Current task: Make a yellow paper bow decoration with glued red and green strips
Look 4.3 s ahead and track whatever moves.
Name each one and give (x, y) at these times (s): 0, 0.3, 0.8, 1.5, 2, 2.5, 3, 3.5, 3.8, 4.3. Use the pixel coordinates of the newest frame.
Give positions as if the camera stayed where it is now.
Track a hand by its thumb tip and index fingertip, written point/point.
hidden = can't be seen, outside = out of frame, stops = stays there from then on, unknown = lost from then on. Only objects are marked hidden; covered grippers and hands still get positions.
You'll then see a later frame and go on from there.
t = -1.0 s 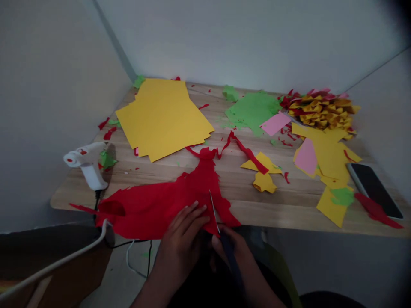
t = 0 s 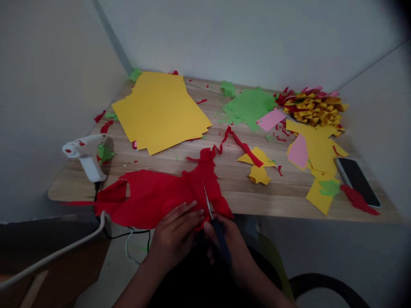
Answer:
dark-handled scissors: (213, 222) (213, 240) (233, 185) (219, 179) (210, 151) (174, 123) (184, 122) stops
large red crepe paper sheet: (157, 197) (151, 186) (146, 175) (148, 178) (124, 171) (148, 180) (141, 181) stops
wide red crepe paper strip: hidden (212, 198) (212, 198) (203, 191) (182, 162) (178, 154) (160, 148) hidden (258, 169) (230, 147)
left hand: (191, 225)/(203, 221) (178, 207)/(187, 208) (181, 198)/(184, 190) (209, 189)/(193, 186) (168, 157)/(167, 159) (162, 143)/(154, 155) (142, 129)/(138, 137) (169, 50)/(181, 42) (187, 73)/(200, 72) (204, 103)/(211, 103)
right hand: (202, 223)/(203, 227) (210, 252)/(203, 249) (229, 191)/(236, 200) (217, 189)/(219, 189) (214, 157)/(211, 146) (176, 128)/(170, 123) (173, 155)/(169, 144) (208, 195)/(215, 198) (238, 205)/(229, 200) (259, 186)/(256, 175)

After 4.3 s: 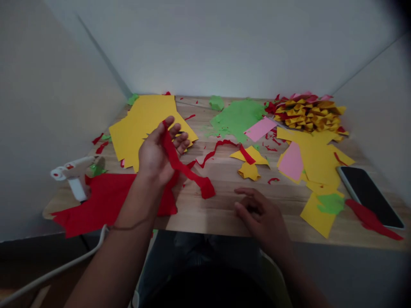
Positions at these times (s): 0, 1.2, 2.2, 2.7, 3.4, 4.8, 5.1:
wide red crepe paper strip: (182, 169) (288, 176) (256, 107) (268, 111) (249, 141) (241, 157) (241, 157)
white hot glue gun: (73, 175) (73, 175) (73, 175) (73, 175) (73, 175) (39, 152) (138, 149)
left hand: (169, 123)/(176, 122) (233, 186)/(232, 179) (236, 146)/(231, 150) (233, 155)/(236, 154) (233, 166)/(237, 152) (54, 179)/(34, 174) (118, 186)/(110, 175)
right hand: (234, 204)/(234, 191) (301, 135)/(303, 142) (294, 52)/(293, 62) (306, 66)/(301, 67) (256, 110)/(250, 107) (114, 227)/(123, 188) (85, 184)/(96, 170)

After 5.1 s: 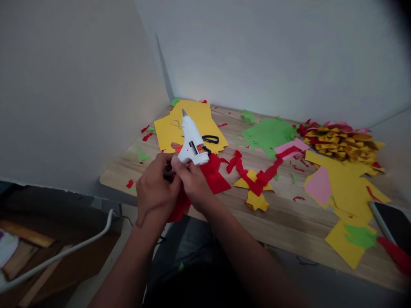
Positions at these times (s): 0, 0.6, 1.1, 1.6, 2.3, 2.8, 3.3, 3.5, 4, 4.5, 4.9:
large red crepe paper sheet: (204, 181) (204, 181) (190, 186) (184, 110) (176, 138) stops
wide red crepe paper strip: (272, 170) (272, 170) (272, 170) (272, 170) (272, 170) (268, 168) (319, 114) (348, 85) (281, 163) stops
white hot glue gun: (191, 142) (172, 143) (222, 204) (267, 204) (303, 178) (306, 165) (333, 174) (340, 177) (283, 191) (276, 193) (277, 191)
left hand: (178, 167)/(174, 157) (94, 187)/(84, 176) (183, 192)/(185, 195) (184, 121)/(182, 111) (243, 191)/(248, 178) (250, 179)/(247, 177) unknown
right hand: (168, 159)/(168, 152) (167, 150)/(163, 144) (225, 216)/(202, 219) (261, 216)/(248, 215) (284, 178)/(285, 180) (290, 164)/(289, 166) (313, 170)/(308, 170) (316, 172)/(314, 172) (275, 191)/(273, 202) (267, 194)/(276, 220) (268, 195)/(278, 219)

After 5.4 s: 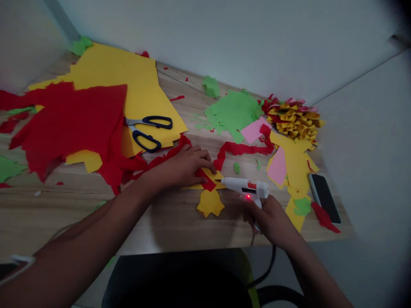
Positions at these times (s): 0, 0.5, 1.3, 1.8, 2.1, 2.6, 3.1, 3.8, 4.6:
white hot glue gun: (248, 188) (246, 192) (187, 164) outside outside outside stops
right hand: (238, 197)/(250, 222) (237, 200)/(247, 219) (148, 212)/(142, 185) outside outside (193, 159)/(202, 165) (227, 163)/(231, 171) (216, 178)/(217, 183) (227, 178)/(226, 174)

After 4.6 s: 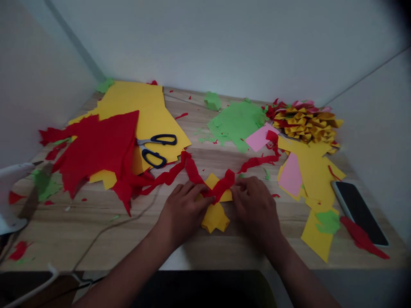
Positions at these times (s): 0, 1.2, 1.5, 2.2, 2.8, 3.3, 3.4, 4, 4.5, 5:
dark-handled scissors: (148, 144) (148, 144) (148, 144) (148, 144) (148, 144) (149, 148) (151, 148) (185, 170) (222, 231) (224, 238)
large red crepe paper sheet: (101, 150) (101, 150) (101, 150) (101, 150) (103, 147) (95, 161) (88, 163) (104, 163) (111, 177) (118, 176)
wide red crepe paper strip: (249, 163) (261, 177) (265, 179) (260, 183) (256, 190) stops
left hand: (206, 203)/(214, 199) (205, 203)/(212, 198) (201, 200)/(208, 197) (180, 192)/(184, 194) (110, 176)/(113, 161) (89, 177)/(93, 179) (86, 186)/(90, 179) (85, 183)/(72, 170) (70, 156)/(84, 143) (129, 161)/(137, 163)
right hand: (232, 190)/(231, 185) (221, 207)/(214, 194) (223, 208)/(216, 194) (219, 219)/(214, 202) (192, 206)/(190, 206) (153, 155)/(150, 142) (153, 159)/(153, 146) (171, 188)/(169, 167) (211, 259)/(206, 226) (213, 263)/(206, 235)

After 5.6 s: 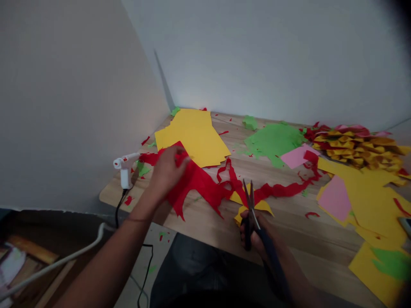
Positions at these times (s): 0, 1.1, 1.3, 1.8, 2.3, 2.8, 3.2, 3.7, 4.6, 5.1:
dark-handled scissors: (253, 219) (220, 194) (209, 189) (229, 200) (236, 210) (243, 294) (234, 292) (237, 278) (242, 282) (237, 278)
large red crepe paper sheet: (186, 178) (180, 172) (178, 170) (181, 174) (187, 176) (189, 175) (192, 175) (193, 178) stops
left hand: (188, 162)/(185, 154) (189, 190)/(188, 181) (187, 193)/(185, 183) (182, 191)/(185, 182) (199, 200)/(201, 185) (215, 237)/(217, 222) (212, 230)/(219, 214) (215, 235)/(222, 233) (212, 238)/(224, 236) (212, 240)/(224, 239)
right hand: (247, 232)/(240, 219) (229, 204)/(227, 192) (214, 200)/(212, 192) (229, 204)/(229, 196) (231, 215)/(235, 206) (230, 297)/(228, 290) (218, 297)/(221, 286) (223, 276)/(223, 269) (225, 281)/(229, 279) (225, 297)/(226, 273)

